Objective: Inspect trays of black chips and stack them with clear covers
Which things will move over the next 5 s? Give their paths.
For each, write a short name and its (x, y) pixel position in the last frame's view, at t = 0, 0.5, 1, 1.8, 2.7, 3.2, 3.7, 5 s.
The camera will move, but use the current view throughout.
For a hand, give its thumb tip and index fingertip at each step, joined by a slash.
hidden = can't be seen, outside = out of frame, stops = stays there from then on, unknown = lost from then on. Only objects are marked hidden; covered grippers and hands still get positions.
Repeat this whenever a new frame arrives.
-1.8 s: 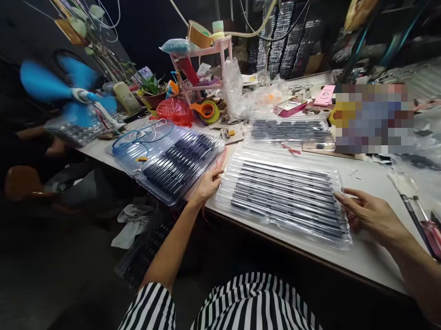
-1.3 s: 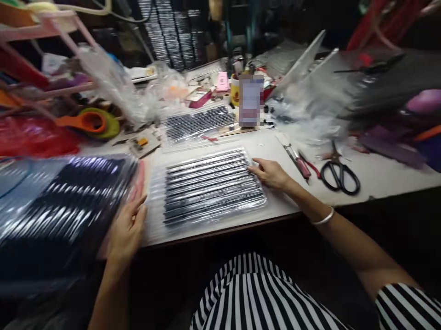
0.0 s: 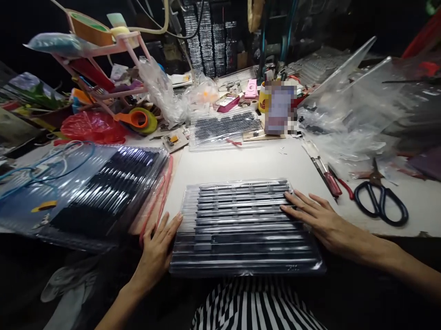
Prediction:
clear tray of black chips: (245, 229) (242, 230) (239, 191) stops
clear ribbed plastic cover: (243, 225) (236, 226) (233, 191) (237, 191) (237, 191) (240, 190) (241, 143) (256, 77)
right hand: (312, 221)/(283, 207) (312, 211)/(296, 200) (271, 166)/(279, 178) (247, 182)/(244, 164) (278, 192)/(281, 176) (282, 176)/(281, 167) (298, 158)/(305, 134) (287, 136)/(282, 129)

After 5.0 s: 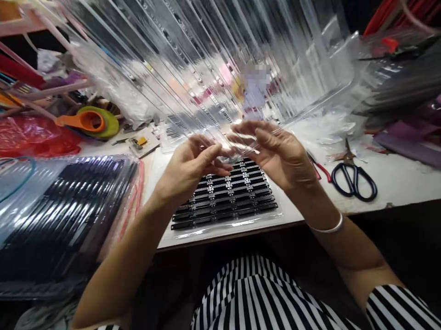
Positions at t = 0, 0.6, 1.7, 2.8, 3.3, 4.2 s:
clear tray of black chips: (222, 197) (222, 197) (222, 197) (222, 197) (222, 197) (228, 214)
clear ribbed plastic cover: (214, 60) (249, 68) (221, 188) (213, 194) (213, 194) (227, 209)
left hand: (228, 147)/(221, 149) (227, 142)/(222, 140) (147, 213)/(152, 205) (205, 193)/(197, 173) (202, 192)/(196, 172) (153, 242)/(167, 220)
right hand: (258, 131)/(252, 123) (240, 147)/(243, 147) (278, 204)/(272, 179) (223, 203)/(220, 173) (229, 176)/(228, 153) (285, 206)/(266, 192)

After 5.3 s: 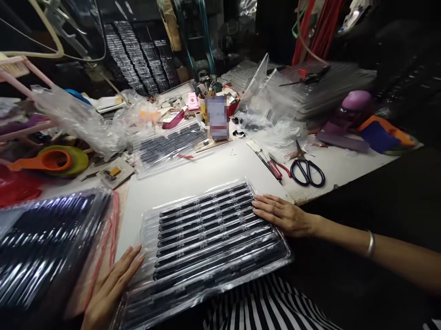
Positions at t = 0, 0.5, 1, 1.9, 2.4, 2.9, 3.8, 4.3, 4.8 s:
clear tray of black chips: (205, 246) (174, 173) (195, 211) stops
clear ribbed plastic cover: (204, 243) (174, 172) (195, 210) (191, 208) (130, 223) (7, 255) stops
right hand: (269, 222)/(254, 213) (233, 136)/(229, 141) (225, 167)/(236, 177) (236, 186)/(230, 173) (232, 177)/(225, 171) (196, 215)/(189, 187) (210, 208)/(202, 182) (212, 198)/(208, 165) (204, 264)/(193, 216)

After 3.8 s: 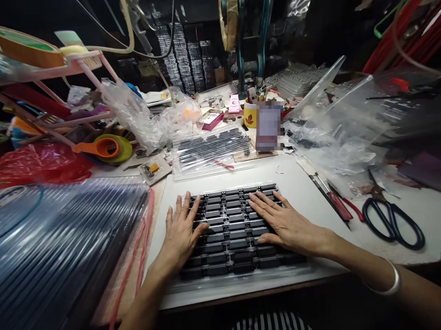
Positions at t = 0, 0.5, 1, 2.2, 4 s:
clear ribbed plastic cover: (65, 247) (65, 247) (65, 247) (65, 247) (43, 271)
left hand: (206, 220)/(199, 196) (203, 216)/(191, 193) (197, 217)/(185, 193) (173, 266)/(151, 239) outside
right hand: (258, 240)/(248, 202) (272, 236)/(267, 189) (257, 329)/(242, 250) (298, 229)/(290, 206) unknown

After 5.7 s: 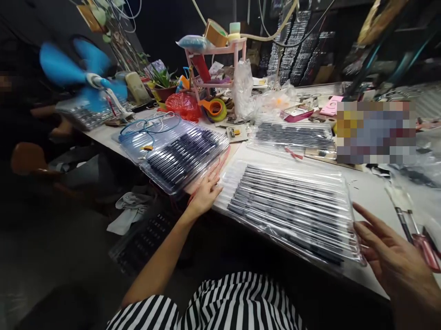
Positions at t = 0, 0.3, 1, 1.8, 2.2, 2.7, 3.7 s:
left hand: (225, 186)/(225, 179) (231, 180)/(232, 172) (236, 172)/(238, 166) (234, 176)/(237, 168) (238, 180)/(237, 170) (248, 183)/(248, 170) (248, 179)/(249, 166)
right hand: (354, 220)/(351, 203) (357, 229)/(361, 217) (350, 211)/(351, 200) (341, 211)/(337, 198) (327, 209)/(327, 197) (314, 208)/(315, 193) (310, 198)/(310, 183)

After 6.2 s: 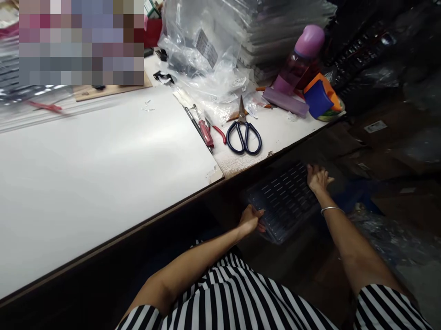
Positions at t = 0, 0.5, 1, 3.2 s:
clear tray of black chips: (284, 200) (277, 205) (269, 211) (288, 198)
clear ribbed plastic cover: (284, 197) (277, 203) (269, 209) (290, 196)

